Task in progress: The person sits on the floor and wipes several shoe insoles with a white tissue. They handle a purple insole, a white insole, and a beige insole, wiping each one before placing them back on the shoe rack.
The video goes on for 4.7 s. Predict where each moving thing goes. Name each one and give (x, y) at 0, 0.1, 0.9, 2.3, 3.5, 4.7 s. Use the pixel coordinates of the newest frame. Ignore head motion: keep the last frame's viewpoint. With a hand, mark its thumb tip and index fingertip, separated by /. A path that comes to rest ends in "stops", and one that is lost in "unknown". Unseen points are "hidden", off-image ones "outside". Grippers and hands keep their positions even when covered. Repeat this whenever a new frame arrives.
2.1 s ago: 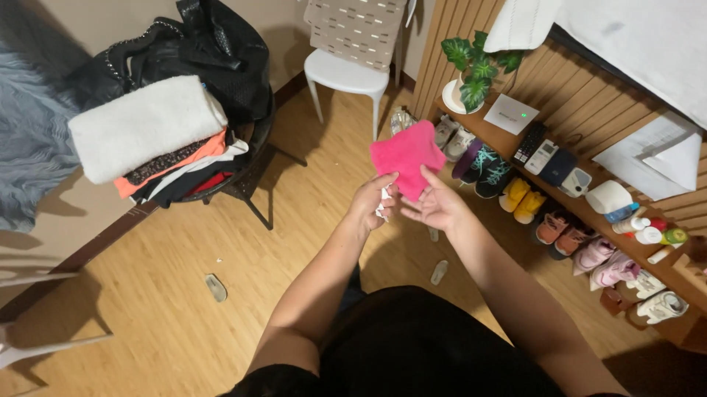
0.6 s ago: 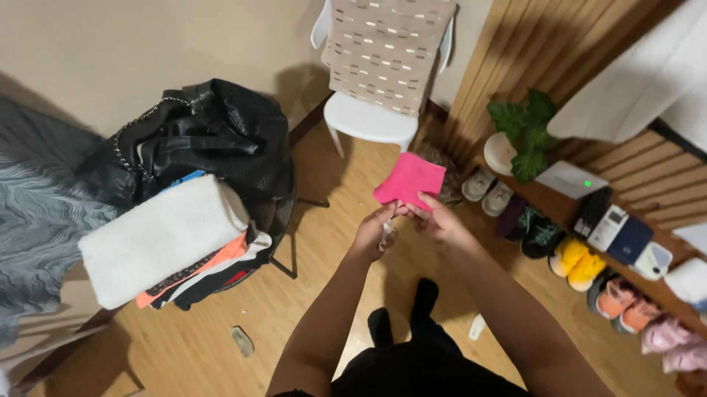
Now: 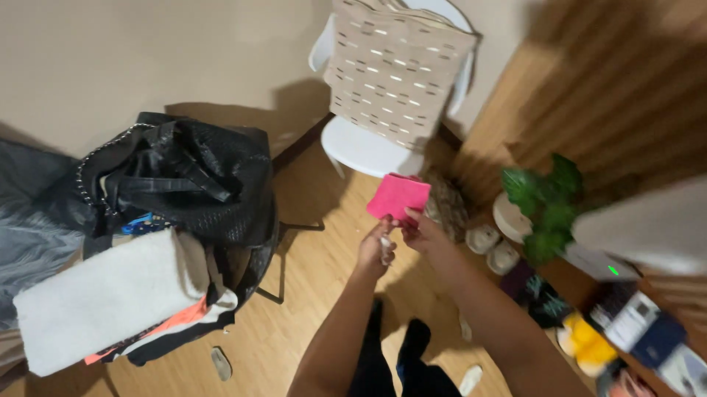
pink cloth: (399, 198) (399, 193) (394, 162) (400, 168) stops
crumpled white tissue: (386, 249) (388, 241) (390, 193) (377, 257) outside hidden
left hand: (384, 222)/(389, 218) (384, 215)/(388, 212) (388, 172)/(389, 170) (385, 244)/(387, 257) (431, 370)/(437, 386) outside
right hand: (407, 206)/(411, 217) (406, 201)/(409, 213) (405, 170)/(410, 177) (398, 274)/(391, 275) outside outside

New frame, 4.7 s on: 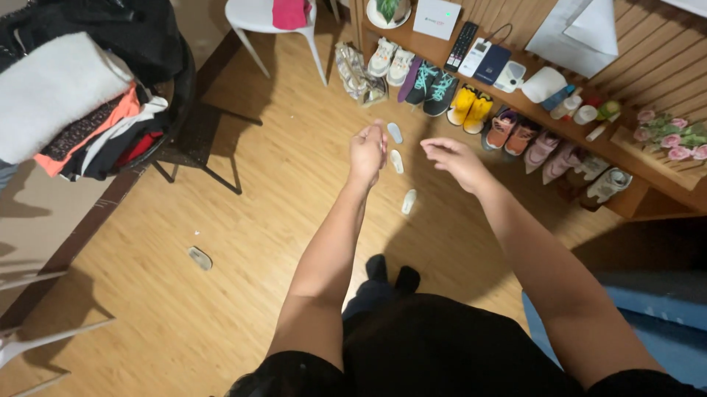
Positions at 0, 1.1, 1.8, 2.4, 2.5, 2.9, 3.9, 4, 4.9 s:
crumpled white tissue: hidden (406, 129) (438, 145) (406, 193) (406, 204) (403, 235) (436, 198) (442, 183) (407, 184)
left hand: (374, 122)/(384, 138) (413, 121)/(413, 115) (450, 138)/(446, 135) (414, 190)/(406, 189) (412, 199)/(403, 196) (415, 233)/(406, 226) (452, 191)/(444, 184) (458, 177)/(451, 172) (414, 182)/(405, 179)
right hand: (427, 151)/(423, 145) (401, 148)/(395, 109) (449, 153)/(425, 138) (428, 204)/(396, 184) (422, 210)/(397, 197) (417, 240)/(399, 230) (449, 202)/(432, 195) (452, 186)/(438, 182) (431, 190)/(413, 168)

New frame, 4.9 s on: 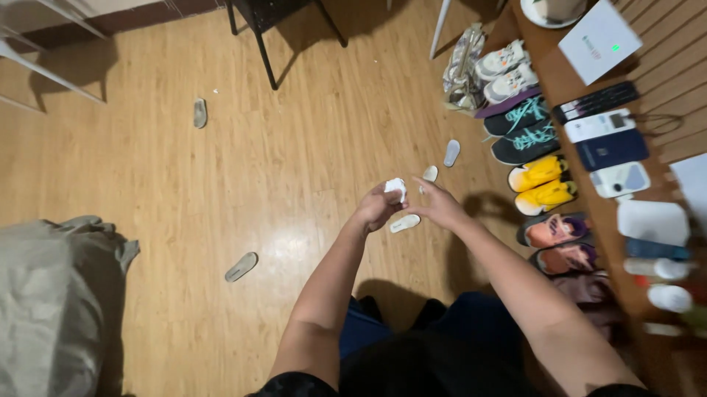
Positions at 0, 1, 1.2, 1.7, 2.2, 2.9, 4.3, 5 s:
crumpled white tissue: (395, 189) (382, 207) (382, 211) (394, 213) (388, 213) (394, 207) (402, 194) (412, 195)
off-white insole: (405, 223) (400, 222) (402, 223) (409, 221) (392, 216) (385, 201) (412, 199) (431, 196)
left hand: (402, 191)/(399, 183) (384, 202)/(385, 203) (382, 203)/(385, 205) (394, 207)/(396, 206) (389, 212)/(387, 208) (393, 209)/(392, 201) (398, 201)/(401, 190) (413, 200)/(413, 189)
right hand: (410, 214)/(414, 178) (412, 222)/(418, 214) (413, 223)/(420, 214) (415, 222)/(420, 221) (406, 214)/(410, 211) (402, 211)/(404, 208) (423, 194)/(425, 192) (441, 194)/(450, 188)

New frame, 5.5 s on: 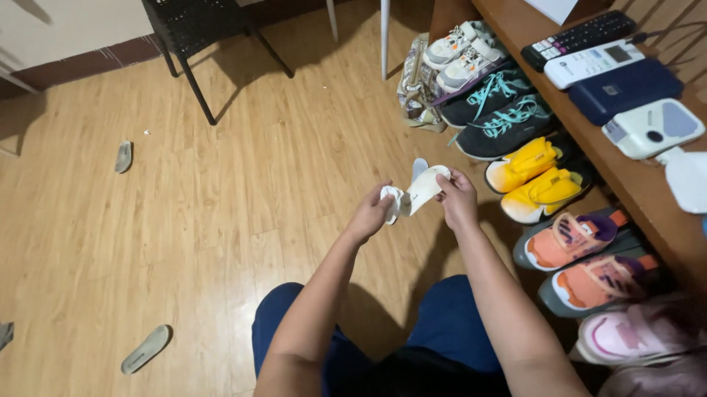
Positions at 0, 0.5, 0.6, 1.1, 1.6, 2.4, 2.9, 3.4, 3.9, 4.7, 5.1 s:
crumpled white tissue: (391, 203) (413, 183) (417, 181) (420, 133) (423, 111) (418, 98) (449, 103) (444, 105) (439, 106) (397, 171) (383, 174)
off-white insole: (426, 186) (445, 156) (447, 149) (442, 101) (440, 72) (432, 51) (466, 63) (469, 63) (462, 73) stops
purple insole: (471, 84) (471, 84) (471, 84) (471, 84) (498, 85) (496, 67) (497, 74) (484, 69) stops
left hand: (395, 198)/(393, 184) (418, 180)/(417, 179) (420, 176)/(417, 175) (422, 128)/(422, 130) (424, 105)/(423, 112) (421, 88)/(420, 95) (450, 95)/(449, 103) (456, 89)/(450, 97) (440, 99)/(436, 103) (396, 167)/(402, 162) (383, 169)/(388, 167)
right hand: (437, 175)/(445, 169) (457, 141)/(466, 136) (459, 134)/(468, 129) (476, 84)/(471, 95) (485, 99)/(483, 109) (499, 78)/(516, 74) (491, 95)/(501, 93) (473, 91)/(472, 84) (462, 97)/(462, 90) (408, 227)/(416, 225) (403, 226)/(409, 226)

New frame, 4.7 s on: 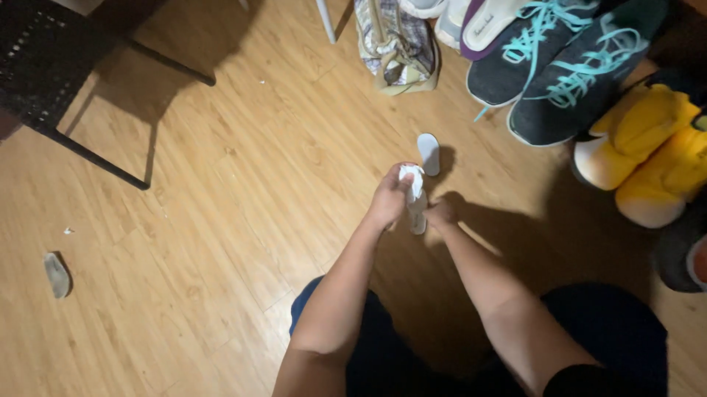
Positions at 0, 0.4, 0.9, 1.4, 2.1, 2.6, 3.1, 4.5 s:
crumpled white tissue: (412, 179) (394, 188) (389, 190) (374, 158) (397, 162) (376, 132) (397, 148) (388, 154)
off-white insole: (418, 213) (414, 213) (383, 173) (384, 186) (401, 133) (394, 159) (421, 134) (466, 58)
left hand: (410, 175)/(413, 165) (394, 182)/(396, 175) (385, 190)/(382, 179) (375, 169)/(374, 150) (390, 176)/(395, 158) (382, 137)/(377, 120) (406, 153)/(404, 136) (386, 151)/(383, 147)
right hand: (422, 213)/(429, 207) (423, 220)/(429, 217) (397, 185)/(405, 180) (398, 184)/(400, 176) (412, 136)/(418, 131) (396, 159)/(393, 150) (424, 135)/(428, 128) (420, 146)/(421, 144)

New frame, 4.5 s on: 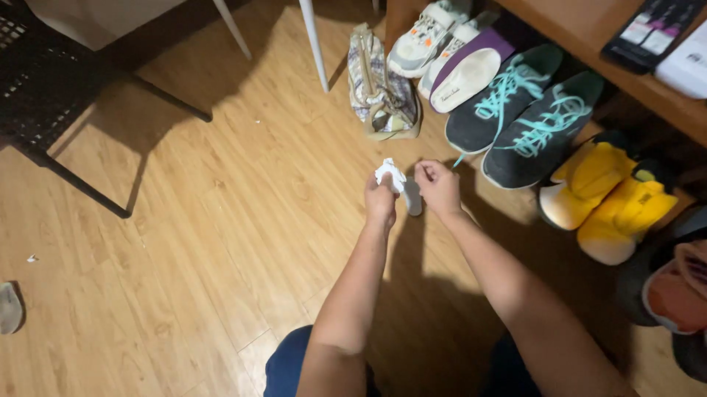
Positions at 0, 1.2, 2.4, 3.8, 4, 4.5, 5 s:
crumpled white tissue: (389, 174) (394, 203) (393, 176) (394, 178) (402, 171) (411, 162) (414, 159)
pale blue-grey insole: (412, 196) (409, 195) (399, 179) (454, 95) stops
left hand: (388, 171)/(384, 168) (392, 203)/(389, 198) (394, 184)/(394, 169) (398, 176)/(389, 164) (406, 167)/(398, 156) (411, 155)/(414, 155) (409, 160)/(398, 148)
right hand: (419, 167)/(420, 166) (425, 204)/(425, 204) (407, 194)/(406, 179) (454, 114)/(458, 112) (456, 111)/(469, 106) (426, 155)/(419, 140) (416, 173)/(420, 148)

